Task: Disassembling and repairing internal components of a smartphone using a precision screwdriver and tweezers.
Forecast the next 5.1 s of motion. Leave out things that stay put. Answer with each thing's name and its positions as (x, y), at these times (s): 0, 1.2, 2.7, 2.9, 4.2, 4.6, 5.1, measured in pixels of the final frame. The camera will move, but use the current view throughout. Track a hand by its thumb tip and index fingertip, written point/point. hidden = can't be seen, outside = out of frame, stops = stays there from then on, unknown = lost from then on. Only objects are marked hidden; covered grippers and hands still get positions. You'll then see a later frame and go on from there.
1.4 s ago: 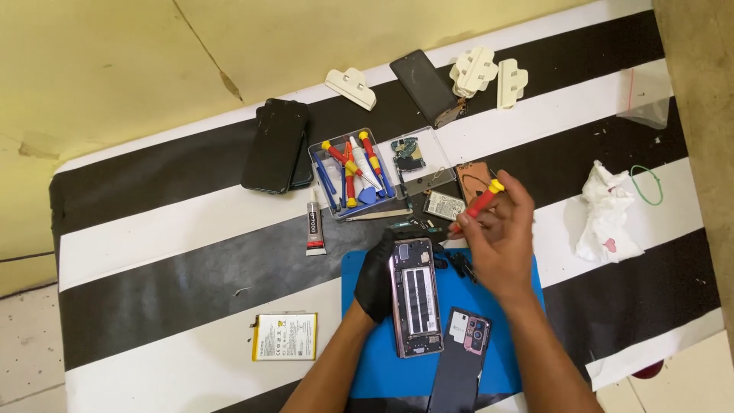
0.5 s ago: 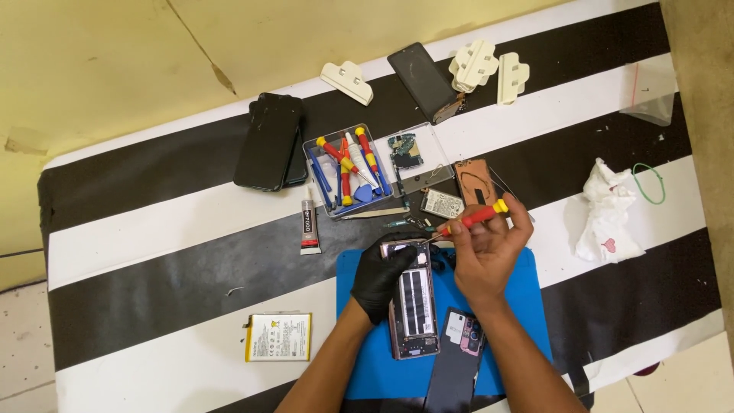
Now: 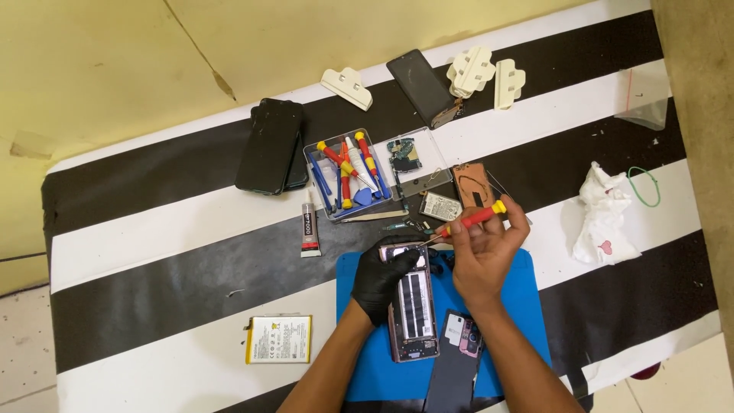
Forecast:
red and yellow precision screwdriver: (468, 221) (496, 275) stops
metal tweezers: (499, 185) (499, 185) (560, 211) (456, 236) (450, 238) (450, 232) (451, 231)
right hand: (459, 222)/(506, 195) (473, 305)/(481, 282) (541, 212)/(552, 208) (460, 233)/(466, 222) (447, 243)/(443, 239) (444, 236)/(439, 234) (444, 233)/(438, 234)

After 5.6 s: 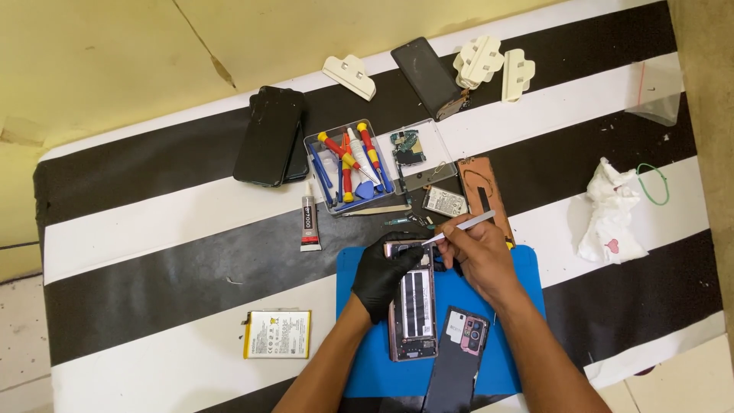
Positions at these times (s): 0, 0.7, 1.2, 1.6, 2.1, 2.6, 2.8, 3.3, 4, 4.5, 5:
metal tweezers: (460, 227) (466, 230) (471, 234) (472, 238) (473, 239) (468, 232) (465, 232) (462, 230) (481, 241) (471, 258) (470, 259)
right hand: (448, 227)/(441, 229) (450, 233)/(448, 232) (455, 236)/(451, 234) (455, 240)/(451, 238) (455, 240)/(451, 240) (453, 233)/(448, 236) (453, 234)/(449, 236) (451, 230)/(446, 232) (462, 239)/(459, 239) (450, 253)/(446, 250) (447, 252)/(445, 247)

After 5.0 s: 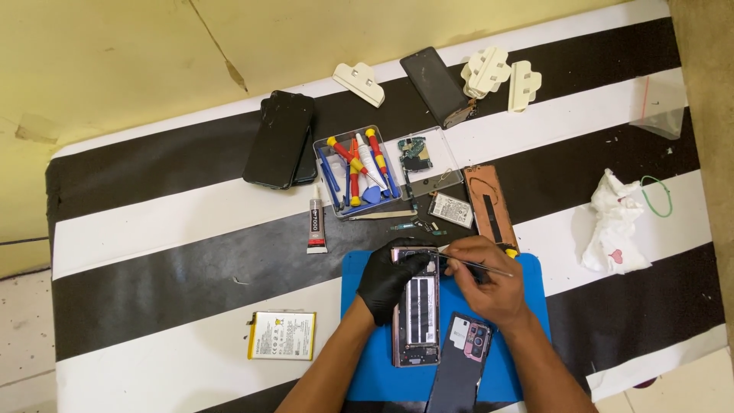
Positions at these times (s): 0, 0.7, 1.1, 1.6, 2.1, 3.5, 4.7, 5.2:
metal tweezers: (475, 265) (444, 288) (439, 288) (439, 289) (442, 289) (446, 287) (457, 269) (455, 272)
left hand: (431, 261)/(424, 245) (426, 250)/(421, 239) (423, 248)/(418, 235) stops
right hand: (452, 257)/(451, 252) (423, 271)/(429, 278) (420, 268)/(424, 279) (419, 271)/(425, 279) (424, 266)/(427, 274) (428, 262)/(428, 276) (431, 255)/(437, 262) (433, 256)/(437, 261)

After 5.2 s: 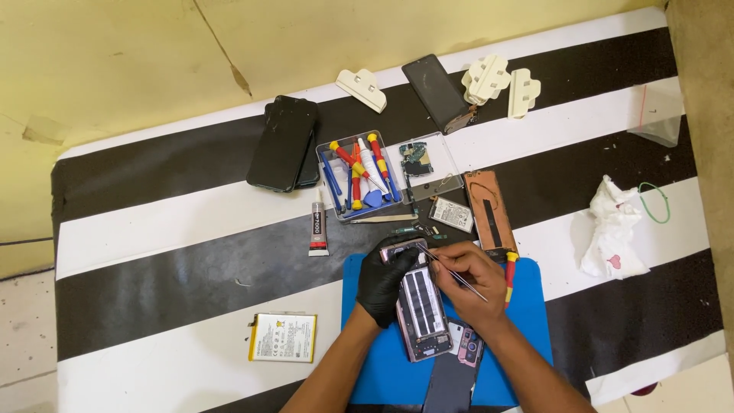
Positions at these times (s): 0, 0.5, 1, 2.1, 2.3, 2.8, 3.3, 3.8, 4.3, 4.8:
metal tweezers: (455, 275) (465, 266) (469, 256) (464, 269) (465, 269) (467, 264) (482, 263) (474, 269) (485, 252) (484, 254)
right hand: (434, 260)/(438, 264) (441, 257)/(444, 262) (446, 250)/(449, 256) (439, 259)/(443, 260) (441, 258)/(442, 261) (446, 256)/(450, 259) (458, 261)/(465, 267) (453, 268)/(457, 268) (466, 257)/(468, 245) (461, 256)/(464, 248)

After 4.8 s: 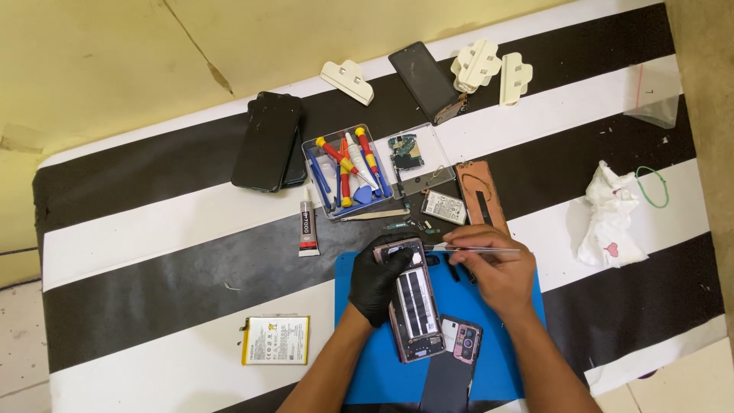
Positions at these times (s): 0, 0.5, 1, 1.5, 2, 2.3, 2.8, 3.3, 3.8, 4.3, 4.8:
metal tweezers: (477, 249) (468, 235) (462, 234) (439, 216) (438, 210) (435, 212) (440, 213) (429, 210) (435, 213) (437, 217) (461, 221)
left hand: (412, 253)/(407, 238) (420, 252)/(411, 235) (420, 252)/(411, 234) (420, 252)/(411, 234) (423, 255)/(415, 238) stops
right hand: (453, 252)/(456, 243) (447, 235)/(447, 237) (443, 233)/(443, 235) (426, 222)/(427, 228) (425, 220)/(427, 228) (425, 218)/(425, 227) (427, 223)/(427, 228) (421, 221)/(422, 228) (426, 221)/(425, 227) (429, 223)/(428, 230) (449, 229)/(443, 233)

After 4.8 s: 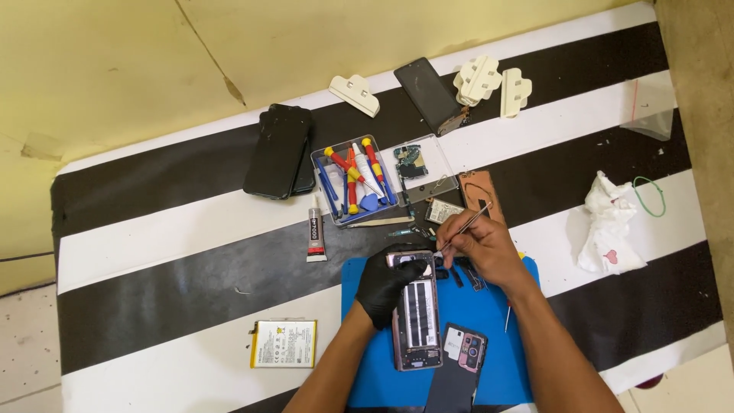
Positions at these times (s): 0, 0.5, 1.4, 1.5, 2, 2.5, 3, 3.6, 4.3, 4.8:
metal tweezers: (464, 227) (467, 235) (470, 236) (471, 238) (473, 240) (464, 237) (467, 234) (473, 243) (460, 229) (453, 231)
right hand: (453, 235)/(447, 238) (455, 242)/(451, 246) (456, 245)/(451, 250) (457, 246)/(453, 250) (456, 251)/(450, 257) (453, 247)/(449, 251) (451, 245)/(446, 248) (453, 252)/(451, 258) (448, 240)/(445, 245) (443, 238)/(439, 240)

